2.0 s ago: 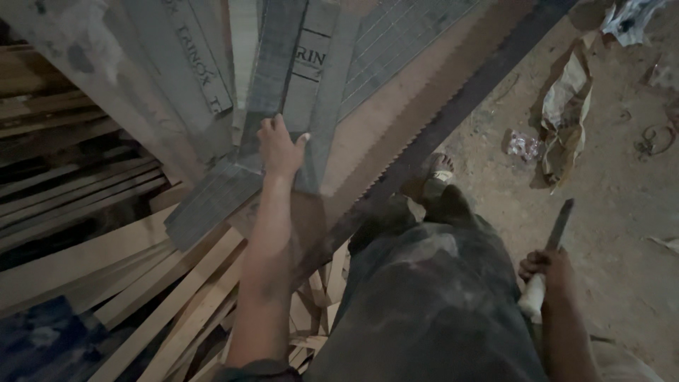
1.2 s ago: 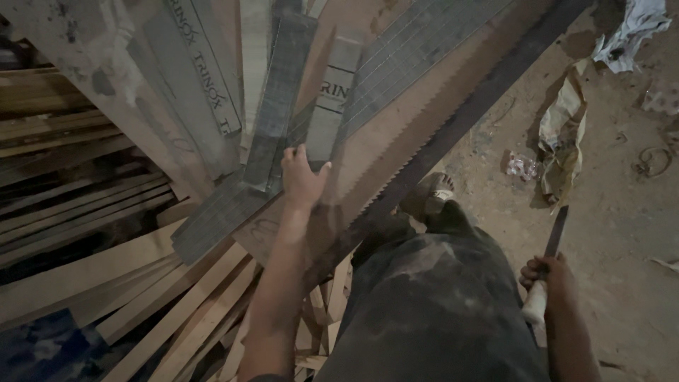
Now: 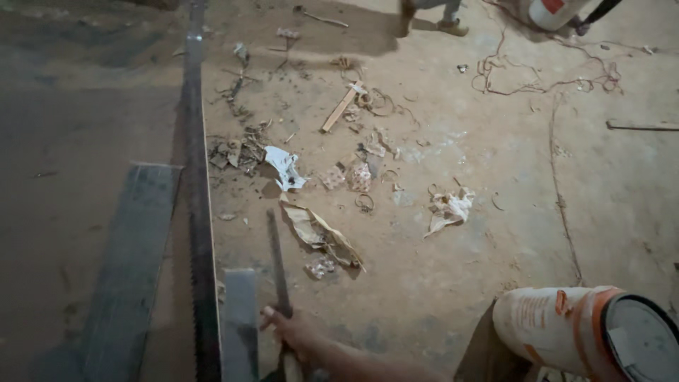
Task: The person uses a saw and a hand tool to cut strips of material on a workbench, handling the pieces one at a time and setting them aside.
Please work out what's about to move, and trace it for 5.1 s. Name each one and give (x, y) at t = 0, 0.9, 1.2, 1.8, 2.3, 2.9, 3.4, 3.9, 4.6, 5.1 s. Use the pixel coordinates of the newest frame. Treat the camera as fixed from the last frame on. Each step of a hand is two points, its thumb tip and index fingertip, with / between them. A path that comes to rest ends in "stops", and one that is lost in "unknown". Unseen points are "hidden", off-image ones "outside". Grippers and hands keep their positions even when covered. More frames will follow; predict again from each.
metal file with white handle: (283, 300) (231, 280) (228, 284) (229, 285) (232, 291) (221, 292) (248, 333) (240, 313) (237, 294) (231, 316)
short grey laminate strip with printed back: (241, 334) (198, 375) (202, 368) (202, 370) (204, 367) (193, 374) outside outside (209, 376) (198, 350)
left hand: (263, 372)/(242, 360) outside outside outside outside outside outside outside (202, 338)/(202, 308) (200, 339)/(199, 307)
right hand: (274, 319)/(275, 329) (215, 318)/(220, 321) (211, 318)/(217, 318) (210, 320)/(214, 318) (217, 317)/(223, 314) (209, 317)/(217, 310) (212, 319)/(222, 312) (215, 308)/(223, 304) (214, 313)/(220, 314) (222, 341)/(225, 303)

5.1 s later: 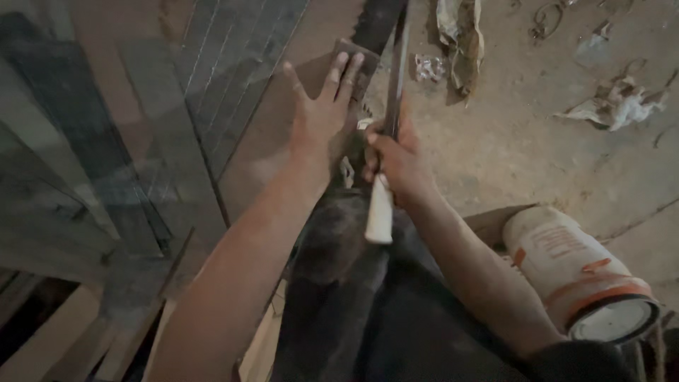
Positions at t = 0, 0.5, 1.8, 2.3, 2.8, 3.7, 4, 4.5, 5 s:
metal file with white handle: (393, 117) (392, 141) (345, 173) (375, 163) (397, 126) (397, 125) (392, 132) (405, 115) (402, 106)
short grey laminate strip with printed back: (337, 122) (343, 124) (343, 124) (341, 144) (345, 151) (344, 137) (348, 133) (350, 133) (347, 128)
left hand: (345, 112)/(364, 72) (349, 114)/(371, 76) (344, 99)/(382, 56) (345, 104)/(381, 60) (340, 127)/(368, 91) (333, 175)/(341, 161) (336, 177)/(336, 164) (328, 208)/(336, 185) (326, 209)/(333, 185)
right hand: (369, 140)/(394, 94) (369, 161)/(407, 103) (332, 189)/(357, 142) (357, 162)/(381, 128) (365, 117)/(405, 88) (379, 106)/(388, 99) (383, 102)/(389, 105) (382, 100)/(398, 93) (379, 101)/(407, 82)

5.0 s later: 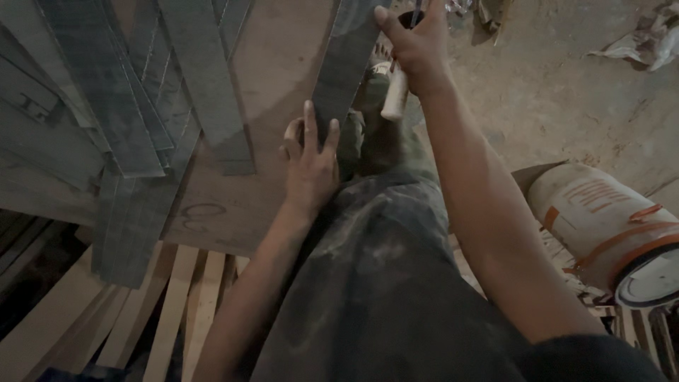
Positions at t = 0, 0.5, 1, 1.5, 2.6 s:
metal file with white handle: (412, 23) (415, 22) (414, 17) (397, 117) (339, 166)
short grey laminate strip with printed back: (347, 55) (352, 46) (357, 39) (355, 44) (352, 76)
left hand: (328, 152)/(334, 124) (327, 116)/(349, 73) (326, 108)/(354, 63) (339, 104)/(355, 65) (336, 98)/(369, 52)
right hand: (384, 17)/outside (381, 13)/outside (396, 17)/outside (376, 139)/(389, 77) (325, 192)/(355, 140)

